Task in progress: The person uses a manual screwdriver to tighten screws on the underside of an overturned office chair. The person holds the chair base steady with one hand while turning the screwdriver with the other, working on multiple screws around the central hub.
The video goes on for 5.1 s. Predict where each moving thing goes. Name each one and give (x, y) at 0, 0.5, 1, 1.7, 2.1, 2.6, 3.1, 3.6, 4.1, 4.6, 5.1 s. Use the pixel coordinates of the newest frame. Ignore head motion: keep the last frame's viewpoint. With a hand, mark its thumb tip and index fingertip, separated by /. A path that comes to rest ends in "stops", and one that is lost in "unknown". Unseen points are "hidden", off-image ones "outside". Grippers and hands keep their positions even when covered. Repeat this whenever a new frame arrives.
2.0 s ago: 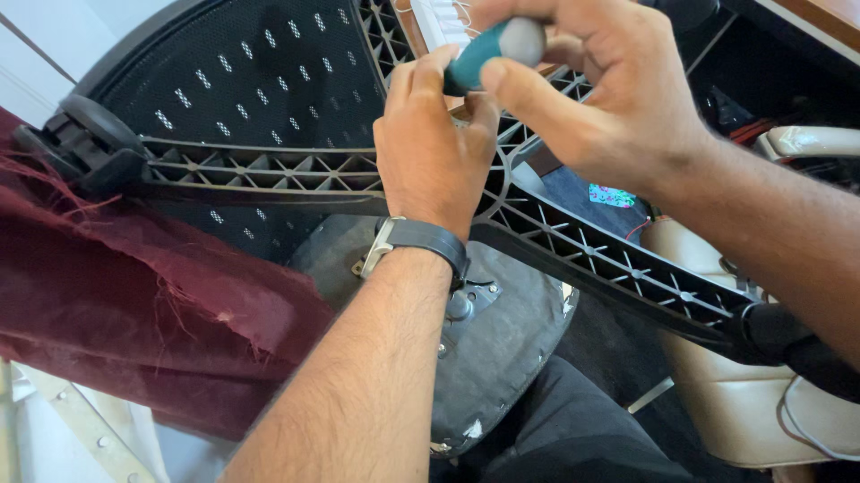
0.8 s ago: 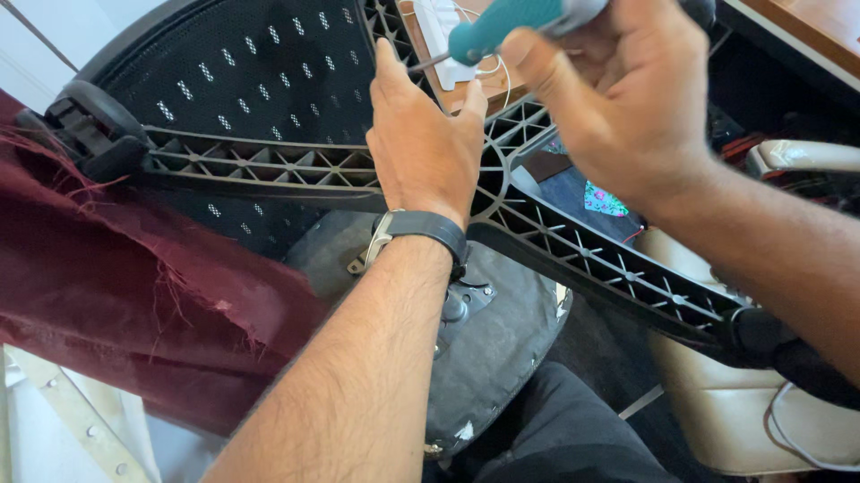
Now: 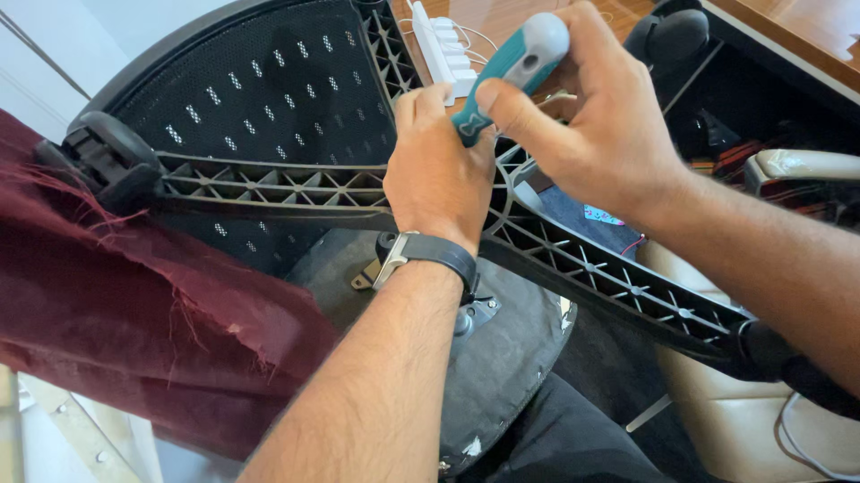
teal and grey screwdriver: (497, 89) (533, 67) (511, 88) (471, 92) (476, 99) (478, 103) (475, 93) (474, 87) (484, 92) stops
left hand: (488, 123)/(451, 88) (500, 118)/(413, 81) (492, 183)/(370, 78) (480, 136)/(447, 124) (488, 135)/(439, 114) (484, 133)/(454, 135) (485, 121)/(447, 135) (482, 127)/(446, 131) (487, 131)/(447, 143) (486, 131)/(455, 117) (487, 130)/(461, 131)
right hand: (502, 98)/(528, 57) (572, 24)/(578, 23) (536, 71)/(551, 47) (465, 122)/(480, 63) (466, 90)/(495, 29) (488, 70)/(503, 33) (502, 107)/(502, 36) (482, 103)/(493, 16) (473, 84)/(510, 21) (506, 114)/(506, 34) (492, 101)/(516, 33)

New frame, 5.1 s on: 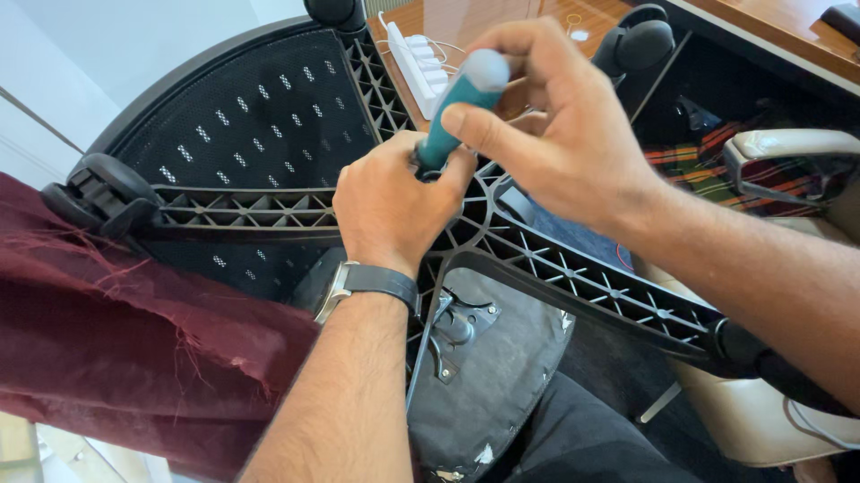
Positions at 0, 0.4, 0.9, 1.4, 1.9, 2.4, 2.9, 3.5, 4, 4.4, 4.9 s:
teal and grey screwdriver: (454, 118) (452, 115) (452, 118) (428, 133) (442, 127) (442, 130) (450, 120) (459, 113) (456, 115) (455, 117) (442, 114)
left hand: (468, 148)/(444, 150) (462, 149)/(440, 147) (457, 152)/(437, 148) (451, 154)/(429, 143) (453, 155)/(429, 157) (455, 153)/(428, 157) (453, 149)/(430, 155) (466, 147)/(435, 144) (458, 153)/(431, 146) (463, 149)/(435, 151) (460, 143)/(430, 155)
right hand: (467, 124)/(484, 54) (457, 109)/(482, 53) (472, 115)/(473, 52) (437, 164)/(451, 92) (451, 154)/(448, 43) (434, 151)/(435, 84) (446, 139)/(449, 57) (452, 111)/(472, 71) (480, 98)/(469, 56) (454, 85)/(472, 55) (474, 120)/(460, 64)

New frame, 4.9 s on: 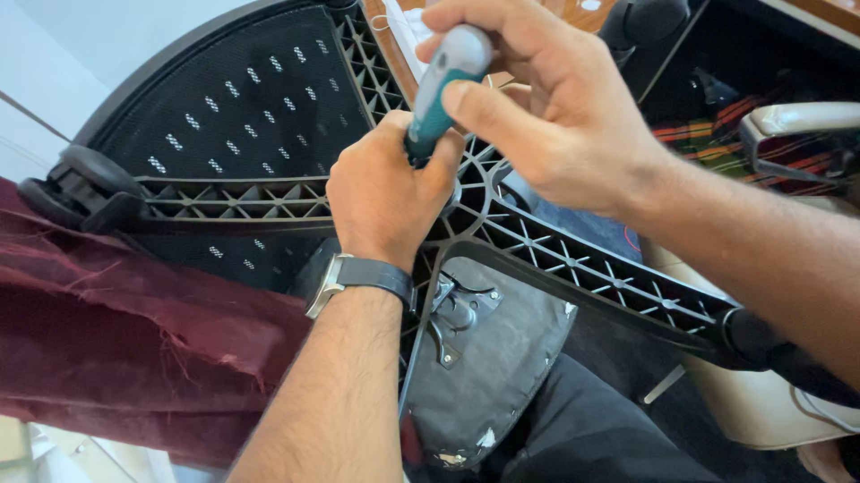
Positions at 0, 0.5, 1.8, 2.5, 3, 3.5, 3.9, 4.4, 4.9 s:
teal and grey screwdriver: (439, 99) (445, 103) (440, 115) (431, 116) (435, 117) (430, 121) (434, 129) (444, 126) (440, 121)
left hand: (459, 130)/(428, 142) (457, 137)/(430, 135) (454, 145)/(431, 145) (445, 149)/(434, 147) (446, 154)/(419, 143) (444, 156)/(413, 137) (454, 152)/(424, 133) (462, 144)/(434, 136) (457, 141)/(424, 130)
right hand: (472, 106)/(459, 46) (441, 88)/(458, 35) (453, 144)/(436, 67) (425, 146)/(437, 82) (442, 147)/(426, 52) (455, 158)/(420, 75) (456, 148)/(427, 69) (478, 134)/(449, 87) (448, 145)/(460, 74)

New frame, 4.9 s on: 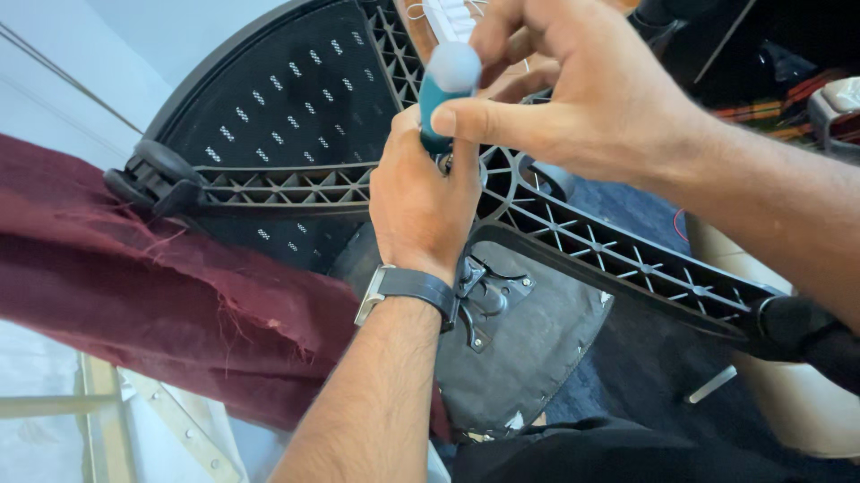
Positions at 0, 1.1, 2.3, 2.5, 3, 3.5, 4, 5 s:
teal and grey screwdriver: (443, 102) (433, 107) (458, 74) (473, 81) (487, 71) (469, 80) (462, 87) (458, 84)
left hand: (467, 121)/(435, 110) (470, 121)/(446, 107) (472, 116)/(433, 102) (484, 123)/(444, 106) (482, 124)/(453, 117) (481, 125)/(442, 102) (480, 129)/(438, 102) (479, 117)/(439, 115)
right hand: (450, 127)/(463, 52) (457, 158)/(442, 47) (473, 73)/(446, 15) (451, 73)/(471, 4) (507, 88)/outside (472, 85)/(485, 12) (475, 123)/(449, 17) (464, 104)/outside

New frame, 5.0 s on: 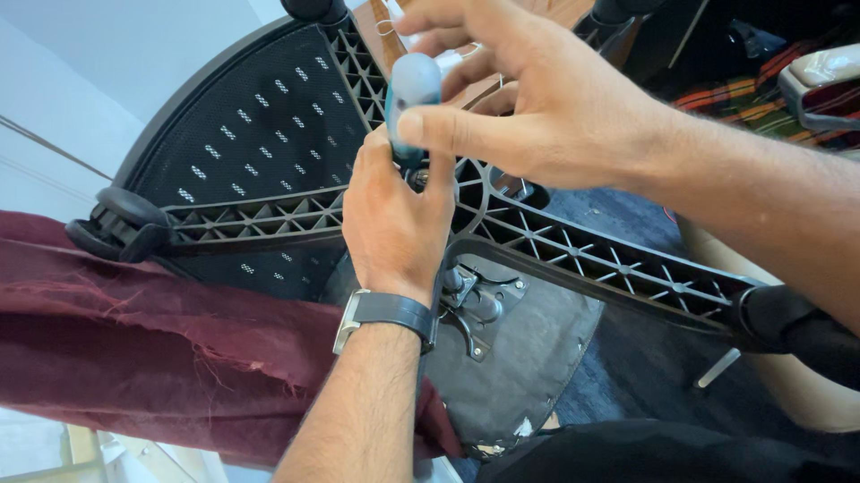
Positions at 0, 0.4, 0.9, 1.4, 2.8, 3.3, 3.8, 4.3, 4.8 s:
teal and grey screwdriver: (410, 114) (414, 101) (420, 105) (427, 49) (339, 167) (367, 174) (357, 145) (348, 167) (327, 156)
left hand: (443, 138)/(404, 139) (443, 142)/(409, 134) (450, 137)/(402, 120) (462, 148)/(378, 94) (356, 204)/(341, 198) (379, 219)/(341, 207) (342, 200)/(290, 170) (346, 195)/(335, 187) (339, 181)/(327, 186)
right hand: (416, 133)/(403, 23) (426, 124)/(409, 46) (411, 140)/(379, 28) (421, 68)/(415, 39) (338, 214)/(332, 125) (363, 200)/(351, 157) (347, 172)/(339, 127) (328, 165)/(367, 115) (329, 169)/(359, 104)

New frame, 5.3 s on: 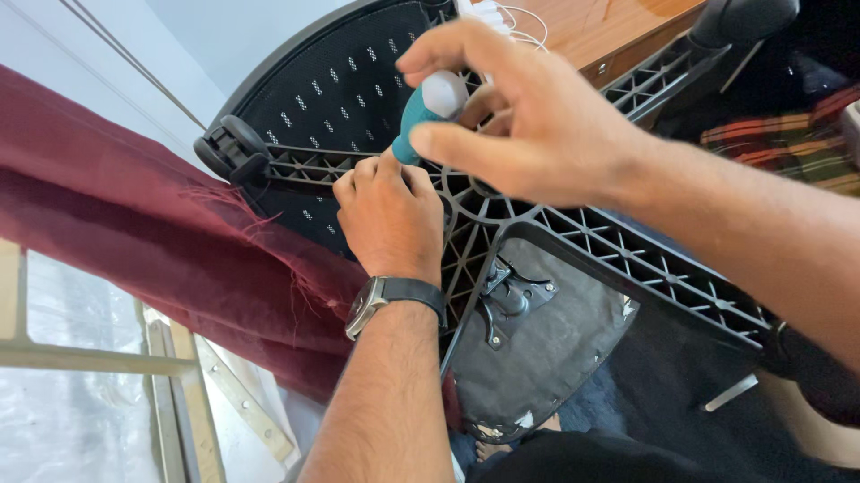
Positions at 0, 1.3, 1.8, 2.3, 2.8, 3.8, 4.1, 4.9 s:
teal and grey screwdriver: (422, 123) (429, 137) (453, 123) (437, 132) (432, 130) (435, 118) (435, 117) (446, 103)
left hand: (406, 165)/(395, 156) (415, 174)/(400, 141) (418, 167)/(401, 147) (415, 165)/(401, 138) (413, 174)/(402, 152) (420, 161)/(401, 144) (422, 162)/(400, 140) (419, 156)/(408, 136)
right hand: (425, 139)/(406, 59) (430, 168)/(429, 97) (447, 162)/(438, 71) (445, 157)/(433, 70) (446, 144)/(445, 84) (458, 124)/(475, 64) (444, 115)/(449, 56) (446, 82)/(461, 36)

